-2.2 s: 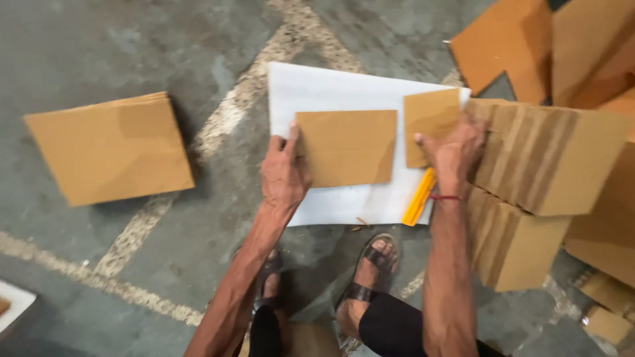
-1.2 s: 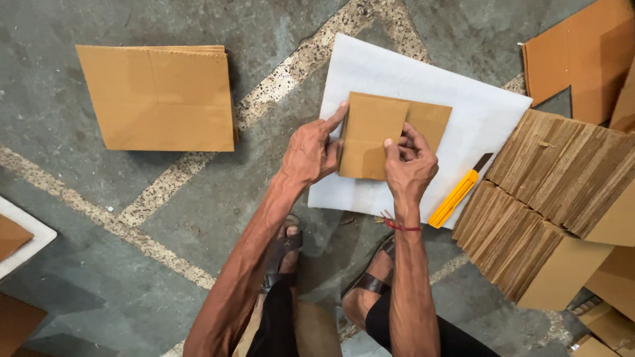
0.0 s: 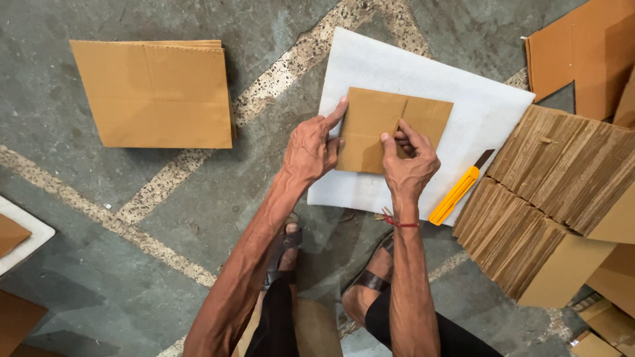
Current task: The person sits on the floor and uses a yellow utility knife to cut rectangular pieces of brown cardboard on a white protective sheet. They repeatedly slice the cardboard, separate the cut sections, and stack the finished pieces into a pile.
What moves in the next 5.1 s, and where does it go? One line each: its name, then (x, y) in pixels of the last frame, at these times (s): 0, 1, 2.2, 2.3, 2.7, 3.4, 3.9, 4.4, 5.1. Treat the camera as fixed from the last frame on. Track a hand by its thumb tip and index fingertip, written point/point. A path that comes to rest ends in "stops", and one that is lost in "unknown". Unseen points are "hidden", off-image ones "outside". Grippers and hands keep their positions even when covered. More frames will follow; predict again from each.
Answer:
left hand: (336, 143)/(345, 97) (336, 143)/(345, 96) (338, 140)/(345, 94) (337, 139)/(345, 94) (337, 139)/(345, 94) (337, 139)/(346, 92) (337, 138)/(346, 92) (337, 136)/(353, 95) (356, 143)/(371, 98)

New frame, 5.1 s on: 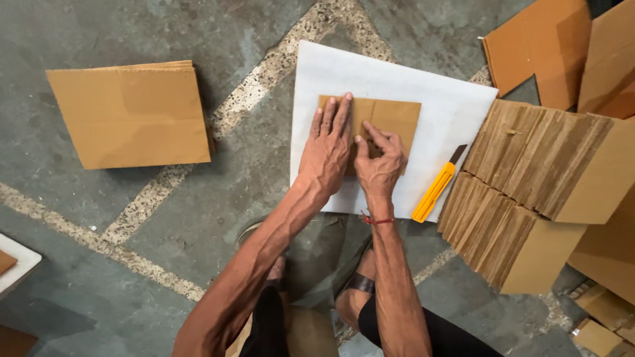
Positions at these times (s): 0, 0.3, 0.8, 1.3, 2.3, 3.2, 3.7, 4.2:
yellow utility knife: (437, 187) (437, 187) (437, 187) (439, 182) (378, 136) (378, 134) (368, 174) (382, 145)
left hand: (337, 151)/(346, 107) (341, 161)/(362, 105) (343, 180)/(360, 106) (345, 181)/(364, 103) (339, 160)/(363, 96) (355, 156)/(360, 101) (355, 157)/(366, 94) (347, 161)/(363, 101)
right hand: (359, 140)/(368, 123) (364, 139)/(369, 122) (365, 145)/(375, 125) (418, 189)/(453, 172) (371, 135)/(375, 136) (368, 134)/(376, 137) (361, 174)/(367, 173) (374, 145)/(379, 143)

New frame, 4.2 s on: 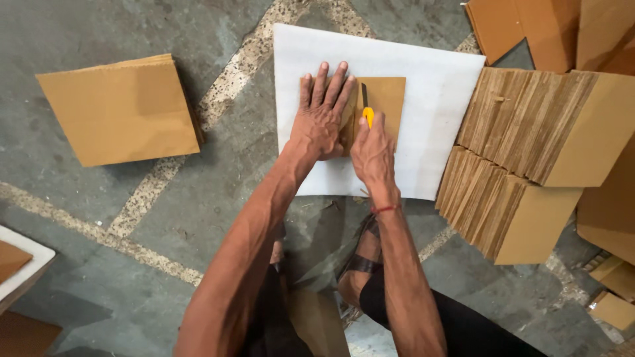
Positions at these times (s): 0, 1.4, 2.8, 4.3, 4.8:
yellow utility knife: (368, 118) (357, 160) (360, 102) (378, 145) (360, 110)
left hand: (339, 141)/(348, 77) (350, 140)/(349, 71) (348, 137)/(346, 79) (336, 146)/(347, 80) (340, 125)/(345, 78)
right hand: (361, 120)/(368, 118) (353, 163)/(359, 163) (356, 104)/(363, 106) (370, 149)/(375, 146) (354, 109)/(361, 112)

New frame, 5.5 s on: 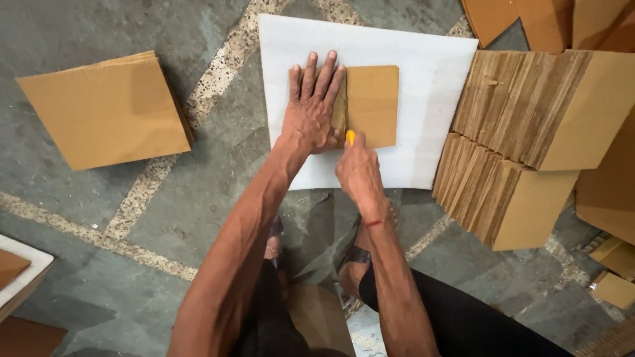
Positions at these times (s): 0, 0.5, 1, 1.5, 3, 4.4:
small cardboard template piece: (320, 107) (319, 107) (320, 105) (320, 99) (316, 96) (360, 170)
folded brown cardboard pieces: (371, 106) (371, 106) (371, 106) (371, 106) (397, 148) (320, 219)
yellow utility knife: (350, 139) (348, 184) (355, 97) (354, 106) (417, 235) (417, 235)
left hand: (341, 136)/(337, 67) (332, 135)/(337, 65) (334, 125)/(339, 60) (343, 115)/(335, 61) (323, 126)/(271, 88) (292, 202)/(324, 163)
right hand: (346, 144)/(353, 143) (342, 185)/(347, 184) (349, 98)/(355, 101) (350, 112)/(358, 108) (389, 137)/(394, 131) (334, 239)/(408, 184)

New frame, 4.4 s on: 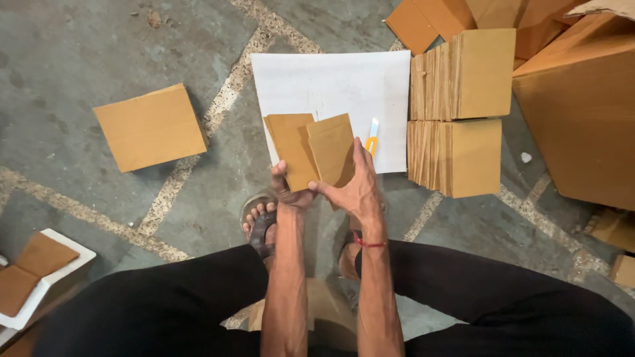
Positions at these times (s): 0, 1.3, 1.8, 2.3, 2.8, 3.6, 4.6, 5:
small cardboard template piece: (332, 149) (379, 129) stops
folded brown cardboard pieces: (293, 149) (309, 158) (321, 147) (336, 154) (334, 141) (481, 82) (486, 79) (485, 74)
left hand: (280, 164)/(302, 140) (271, 171)/(296, 145) (328, 165)/(316, 122) (311, 136)/(306, 113) (329, 123)/(300, 113) (467, 107)/(444, 66) (474, 136)/(447, 74) (315, 98)/(283, 71)
right hand: (312, 185)/(361, 139) (339, 165)/(354, 144) (330, 192)/(329, 150) (352, 172)/(357, 159) (363, 157)/(367, 137) (510, 98)/(507, 89) (500, 88)/(504, 81) (445, 86)/(441, 59)

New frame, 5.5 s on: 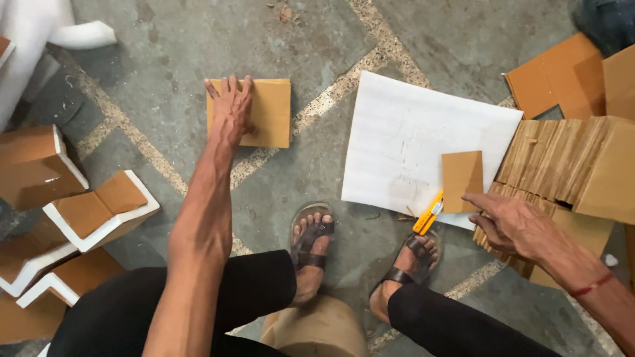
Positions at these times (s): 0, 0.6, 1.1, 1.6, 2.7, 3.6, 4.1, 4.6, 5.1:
large brown cardboard sheet: (250, 113) (246, 113) (251, 123) (386, 262) outside outside outside outside outside
left hand: (256, 134)/(245, 76) (253, 130)/(236, 78) (239, 106)/(243, 103) (354, 223)/(356, 166) outside/(343, 337) outside outside outside outside
right hand: (470, 218)/(461, 197) (476, 212)/(465, 192) (522, 222)/(515, 185) (454, 320)/(494, 258) outside outside outside outside outside

